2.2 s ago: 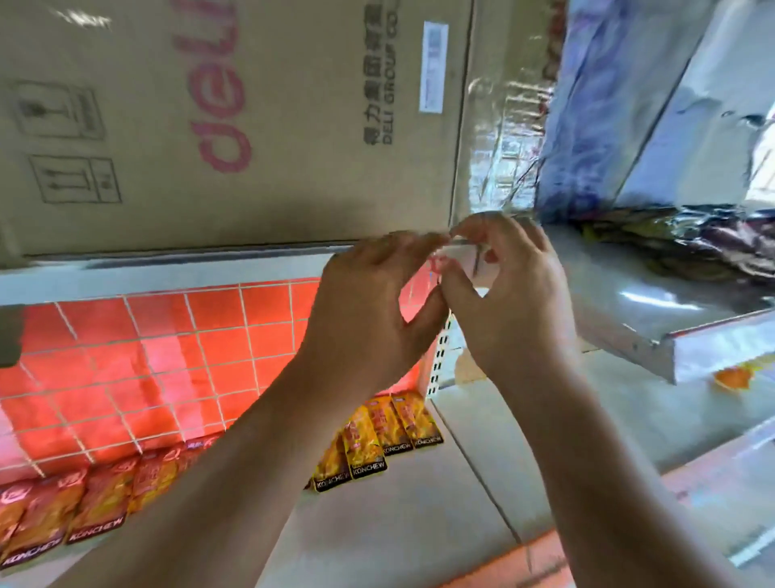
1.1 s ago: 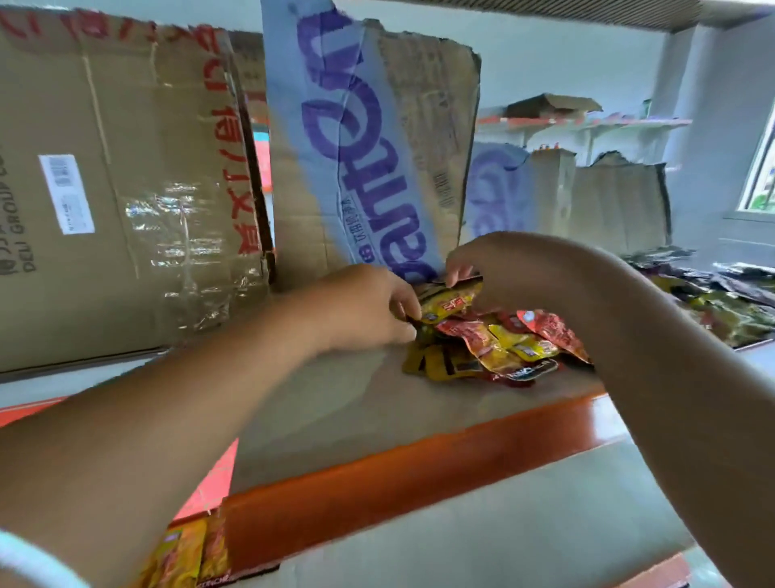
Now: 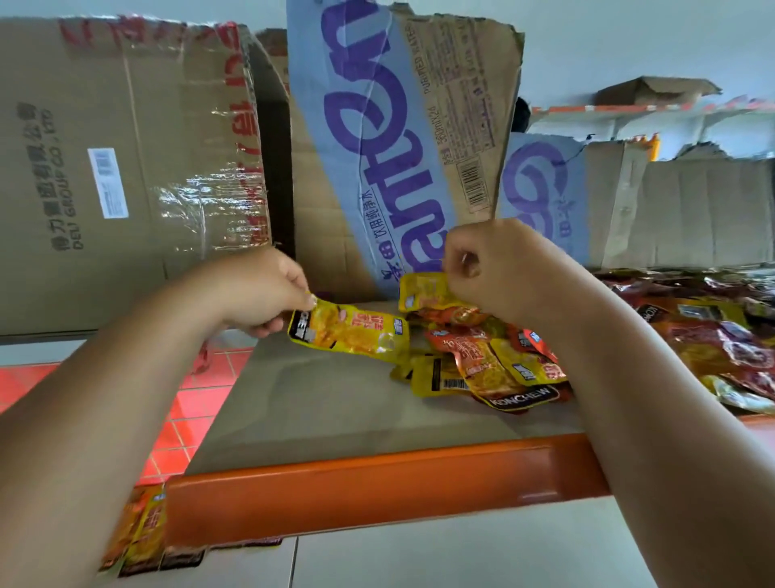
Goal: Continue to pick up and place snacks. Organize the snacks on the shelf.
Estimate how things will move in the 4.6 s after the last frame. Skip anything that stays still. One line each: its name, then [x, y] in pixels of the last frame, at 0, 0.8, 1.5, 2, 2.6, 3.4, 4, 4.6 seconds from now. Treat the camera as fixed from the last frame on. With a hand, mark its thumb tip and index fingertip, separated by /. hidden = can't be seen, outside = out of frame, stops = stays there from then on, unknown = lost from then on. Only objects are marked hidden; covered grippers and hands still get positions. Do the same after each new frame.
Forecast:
yellow snack packet: [351, 330] [329, 378] [257, 395] [125, 396] [90, 534] [127, 555] [163, 529] [260, 505]
yellow snack packet: [434, 295] [442, 327] [413, 305] [239, 358] [208, 500] [251, 506] [248, 523] [248, 523]
left hand: [306, 305]/[301, 311] [335, 406]/[343, 362] [262, 426]/[278, 374] [95, 440]/[106, 403] [59, 585]/[72, 542] outside/[111, 567] [143, 579]/[158, 547] outside/[149, 576]
right hand: [448, 272]/[451, 278] [439, 348]/[445, 318] [400, 331]/[407, 301] [190, 394]/[209, 365] [163, 509]/[183, 503] [214, 510]/[240, 510] [136, 570]/[133, 552] [227, 537]/[255, 494]

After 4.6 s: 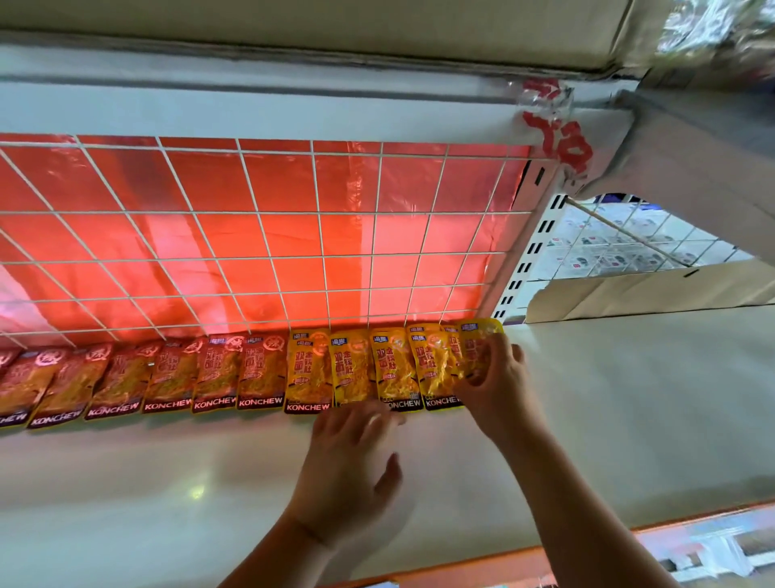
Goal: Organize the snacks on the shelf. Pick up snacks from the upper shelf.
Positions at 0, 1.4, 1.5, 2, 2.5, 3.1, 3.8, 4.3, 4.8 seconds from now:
yellow snack packet: [480, 354] [465, 359] [464, 359] [473, 368] stops
left hand: [395, 461]/[401, 423] [394, 457]/[396, 428] [393, 456]/[395, 427] [383, 432]/[380, 402] [521, 293]/[546, 206] outside outside outside outside
right hand: [455, 384]/[476, 343] [446, 381]/[473, 360] [446, 381]/[473, 359] [419, 391]/[423, 355] [566, 276]/[566, 206] outside outside outside outside

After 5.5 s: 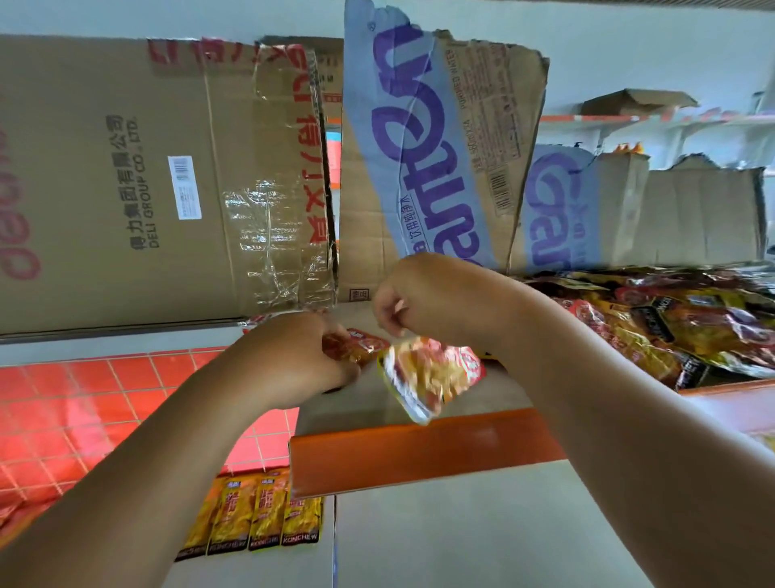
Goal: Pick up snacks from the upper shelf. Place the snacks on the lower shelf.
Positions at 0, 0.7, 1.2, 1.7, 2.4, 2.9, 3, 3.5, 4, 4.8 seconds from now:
red snack packet: [354, 347] [337, 355] [190, 374] [14, 500] outside outside outside outside outside outside
red snack packet: [430, 376] [391, 367] [275, 380] [98, 495] [44, 583] outside outside outside outside outside
left hand: [368, 371]/[363, 350] [347, 376]/[344, 354] [224, 395]/[233, 359] [50, 533]/[71, 489] outside outside outside outside outside outside
right hand: [413, 315]/[398, 340] [390, 378]/[390, 369] [271, 392]/[277, 373] [92, 516]/[99, 496] outside/[54, 571] outside outside outside outside outside

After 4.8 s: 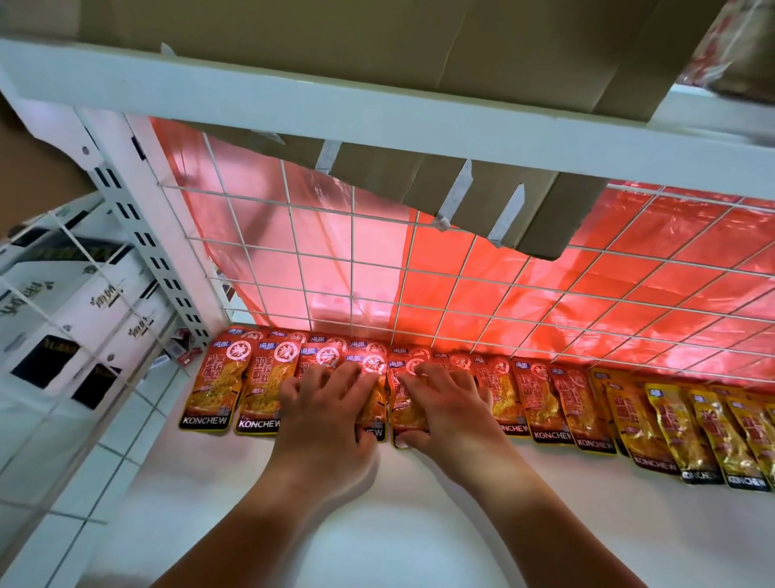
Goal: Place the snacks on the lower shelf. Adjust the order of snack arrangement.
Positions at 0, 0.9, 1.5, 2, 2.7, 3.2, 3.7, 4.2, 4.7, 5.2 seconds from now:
left hand: [364, 437]/[371, 385] [361, 429]/[370, 386] [406, 400]/[405, 355] outside unknown
right hand: [392, 435]/[399, 364] [394, 421]/[411, 361] [426, 410]/[435, 363] outside unknown

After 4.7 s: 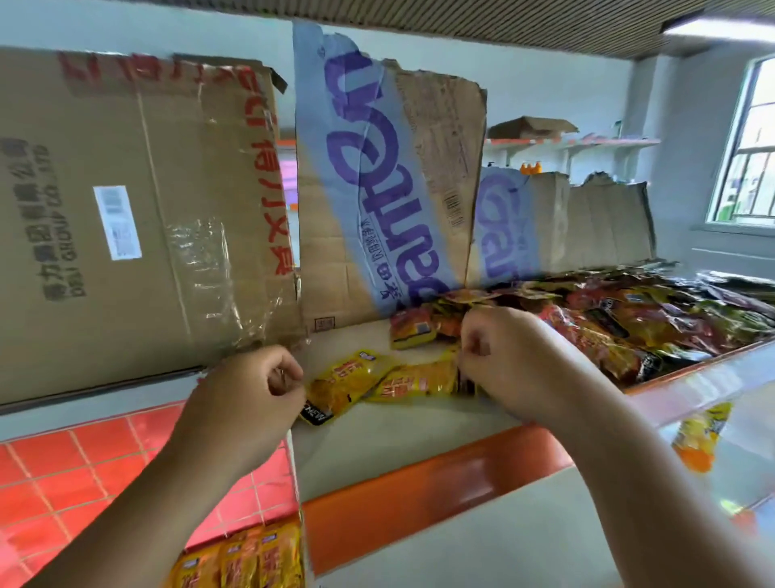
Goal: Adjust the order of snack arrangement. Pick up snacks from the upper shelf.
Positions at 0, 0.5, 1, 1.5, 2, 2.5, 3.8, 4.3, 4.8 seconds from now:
orange-yellow snack packet: [343, 384] [341, 374] [253, 401] outside outside outside outside outside outside
yellow snack packet: [418, 381] [386, 392] [285, 432] outside outside outside outside stops
left hand: [295, 387]/[300, 385] [348, 403]/[342, 378] [254, 431]/[239, 412] outside outside outside outside outside outside
right hand: [459, 354]/[475, 359] [382, 404]/[402, 374] [305, 429]/[325, 401] outside/[64, 584] outside outside outside outside outside

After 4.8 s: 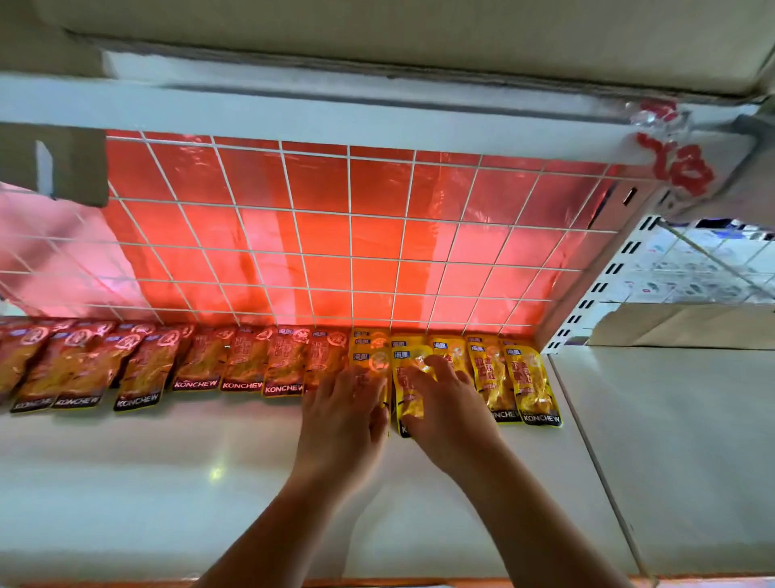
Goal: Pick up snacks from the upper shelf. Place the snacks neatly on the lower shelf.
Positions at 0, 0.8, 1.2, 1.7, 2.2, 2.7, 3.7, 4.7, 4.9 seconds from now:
yellow snack packet: [413, 386] [408, 393] [409, 392] [409, 391] [424, 400] stops
left hand: [377, 410]/[381, 374] [379, 410]/[381, 372] [383, 416]/[381, 376] [383, 415]/[382, 372] [442, 340]/[446, 281] outside outside outside outside
right hand: [403, 413]/[402, 365] [402, 417]/[395, 353] [400, 417]/[394, 350] [408, 407]/[398, 348] [458, 338]/[454, 273] unknown

